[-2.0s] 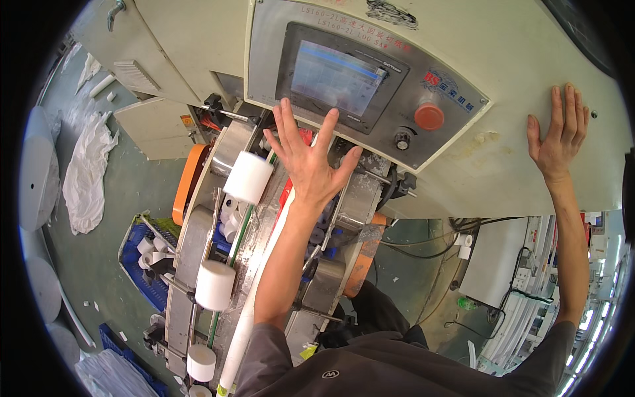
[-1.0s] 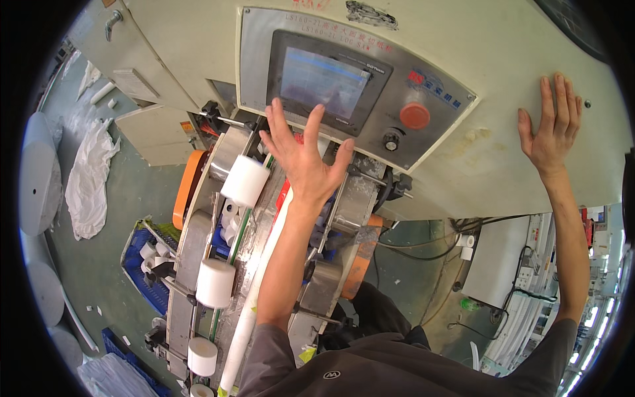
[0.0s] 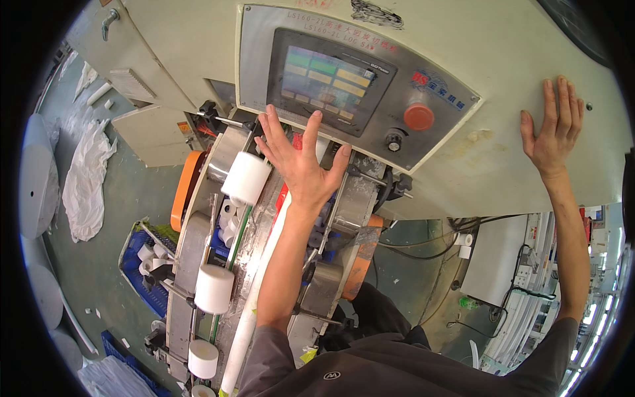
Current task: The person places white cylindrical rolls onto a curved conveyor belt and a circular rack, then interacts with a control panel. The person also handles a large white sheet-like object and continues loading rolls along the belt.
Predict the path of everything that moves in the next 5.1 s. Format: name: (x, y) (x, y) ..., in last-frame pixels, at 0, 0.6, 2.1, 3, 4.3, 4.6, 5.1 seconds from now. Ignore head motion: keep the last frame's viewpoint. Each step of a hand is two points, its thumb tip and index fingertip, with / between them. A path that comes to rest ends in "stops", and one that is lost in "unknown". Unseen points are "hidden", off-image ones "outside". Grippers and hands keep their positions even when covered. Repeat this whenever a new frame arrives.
white paper roll: hidden hidden hidden hidden (499, 1) (503, 11) (509, 18)
left hand: (345, 146)/(319, 111) (436, 276)/(437, 269) (486, 84)/(483, 86) (470, 11)/(469, 12) outside outside outside
right hand: (529, 106)/(546, 79) (512, 111)/(515, 82) (519, 109)/(519, 114) (496, 29)/(495, 31) (497, 0)/(499, 3) (502, 10)/(505, 13) (505, 15)/(505, 18)

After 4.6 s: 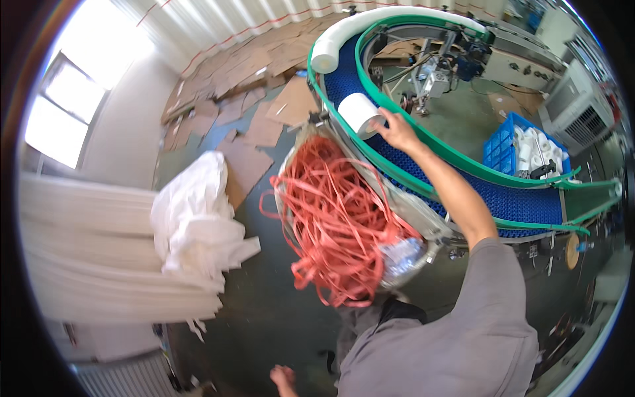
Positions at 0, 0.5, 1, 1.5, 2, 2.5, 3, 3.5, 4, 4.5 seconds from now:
white paper roll: (361, 115) (334, 74) (336, 74) (342, 67) (484, 20) (477, 125) (466, 170) stops
left hand: (278, 364)/(281, 367) (200, 267)/(200, 273) (215, 139)/(213, 144) (287, 62)/(291, 65) (308, 37)/(314, 39) (335, 18)/(344, 17) (332, 38)/(349, 42) (329, 31)/(350, 38) (328, 37)/(344, 41) (325, 41)/(345, 48)
right hand: (371, 124)/(380, 107) (339, 97)/(354, 103) (334, 73)/(331, 86) (359, 62)/(361, 74) (440, 64)/(445, 61) (313, 60)/(341, 67) (313, 62)/(339, 58) (314, 59)/(339, 60) (314, 65)/(339, 65) (317, 66)/(344, 65)

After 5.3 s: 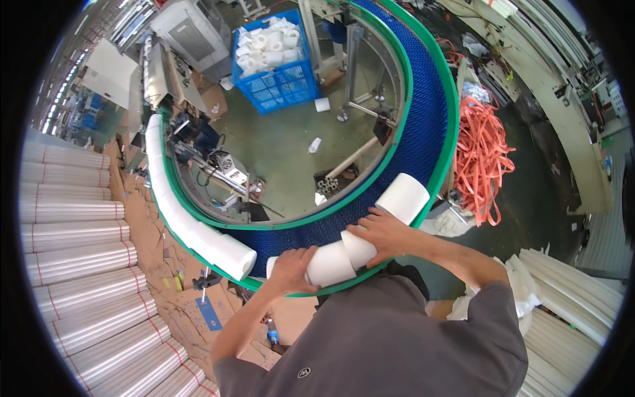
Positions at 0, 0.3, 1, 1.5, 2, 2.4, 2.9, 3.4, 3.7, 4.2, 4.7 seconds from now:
row of white paper rolls: (330, 262) (341, 245) (341, 238) (317, 193) (230, 70) (257, 59) hidden hidden hidden hidden hidden
pair of white paper rolls: hidden hidden hidden hidden hidden hidden (216, 248) (199, 249) (197, 256) (194, 81) hidden
row of white paper rolls: hidden hidden hidden hidden hidden hidden hidden hidden hidden (204, 233) (191, 229)
left hand: (317, 286)/(317, 248) (311, 279)/(308, 244) (315, 276)/(307, 239) (287, 272)/(257, 230) (234, 79)/(222, 80) (233, 63)/(238, 68) (187, 248)/(187, 240) (179, 241)/(182, 221) (183, 235)/(196, 217) (199, 248)/(206, 222) (188, 237)/(195, 223)
right hand: (371, 263)/(353, 230) (401, 236)/(380, 197) (406, 220)/(381, 192) (392, 168)/(349, 139) (278, 121)/(250, 82) (401, 238)/(396, 224) (340, 264)/(330, 252) (220, 263)/(234, 233) (218, 267)/(232, 237) (216, 42)/(205, 62) (201, 242)/(216, 247)

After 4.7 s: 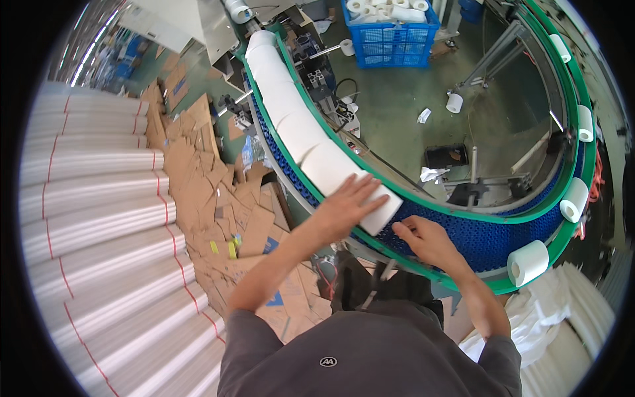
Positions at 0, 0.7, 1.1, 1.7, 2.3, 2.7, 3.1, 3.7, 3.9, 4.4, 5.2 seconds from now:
white paper roll: hidden (282, 106) (296, 125) (278, 91) outside hidden hidden hidden hidden hidden hidden
row of white paper rolls: (369, 203) (377, 206) (392, 226) (384, 225) (373, 217) (362, 207) (321, 155) (304, 125) (320, 10) hidden hidden
white paper roll: hidden (259, 42) (259, 42) (259, 42) (259, 42) (259, 42) (259, 42) (259, 42) (261, 43) (265, 45) (271, 71)
white paper roll: hidden hidden hidden hidden hidden hidden hidden hidden hidden (276, 78) (294, 120)
left hand: (354, 214)/(385, 196) (266, 116)/(282, 97) (281, 134)/(309, 114) (276, 111)/(279, 80) outside (272, 99)/(273, 90) (282, 114)/(281, 96) (264, 85)/(265, 65) outside (270, 45)/(265, 33) (278, 52)/(283, 57)
right hand: (396, 227)/(406, 232) (389, 212)/(388, 225) (399, 224)/(403, 228) (396, 232)/(401, 236) (385, 224)/(389, 233) (371, 213)/(377, 227) (379, 216)/(389, 224) (367, 197)/(361, 197) (373, 85)/(372, 82) (262, 92)/(288, 70) (287, 137)/(307, 112)

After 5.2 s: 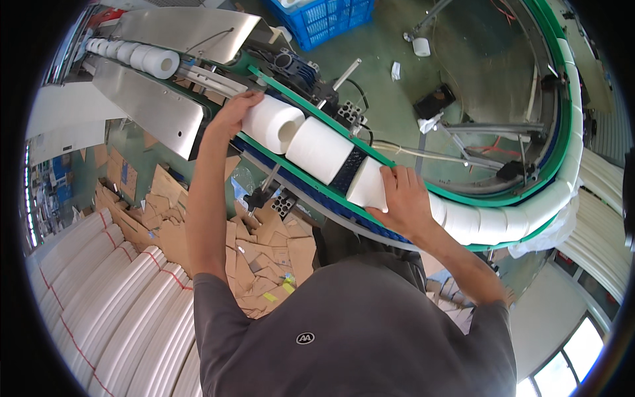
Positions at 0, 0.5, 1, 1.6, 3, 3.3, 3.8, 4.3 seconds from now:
white paper roll: (271, 123) (270, 120) (250, 97) (250, 97) hidden hidden hidden hidden
white paper roll: (319, 149) (319, 149) (297, 123) (351, 168) hidden hidden hidden hidden
left hand: (262, 93)/(264, 94) (259, 97)/(260, 96) (265, 142)/(290, 109) (315, 181)/(350, 149) (301, 206)/(301, 196) (420, 212)/(427, 195) (516, 228)/(525, 201) (527, 228)/(525, 194)
right hand: (374, 207)/(386, 172) (374, 209)/(386, 173) (372, 209)/(385, 171) (375, 199)/(367, 172) (364, 237)/(355, 227) (408, 292)/(407, 296) (414, 307)/(409, 309) (490, 270)/(486, 271)

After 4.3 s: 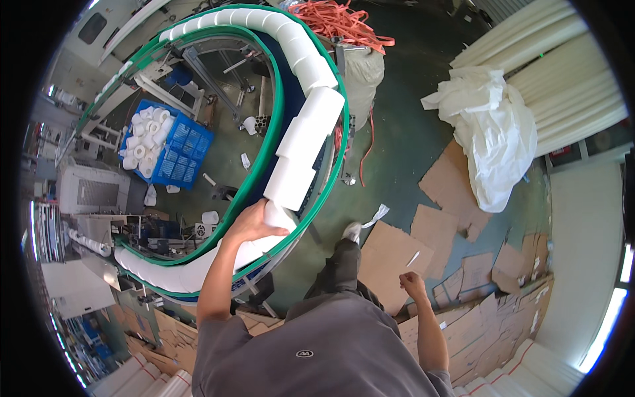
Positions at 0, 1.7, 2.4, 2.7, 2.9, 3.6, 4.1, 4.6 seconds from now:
white paper roll: hidden hidden (121, 261) (121, 261) (121, 261) (118, 257) (108, 260) (107, 263)
left hand: (286, 234)/(273, 201) (255, 351)/(260, 351) (192, 361)/(190, 357) (120, 298)/(119, 295) (115, 272)/(114, 268) (121, 255)/(121, 249) (134, 306)/(134, 304) (162, 338)/(164, 335)
right hand: (401, 275)/(403, 278) (265, 342)/(266, 338) (170, 331)/(170, 325) (146, 295)/(140, 283) (140, 278)/(131, 263) (136, 268)/(127, 250) (127, 269)/(119, 259) (135, 295)/(130, 290)

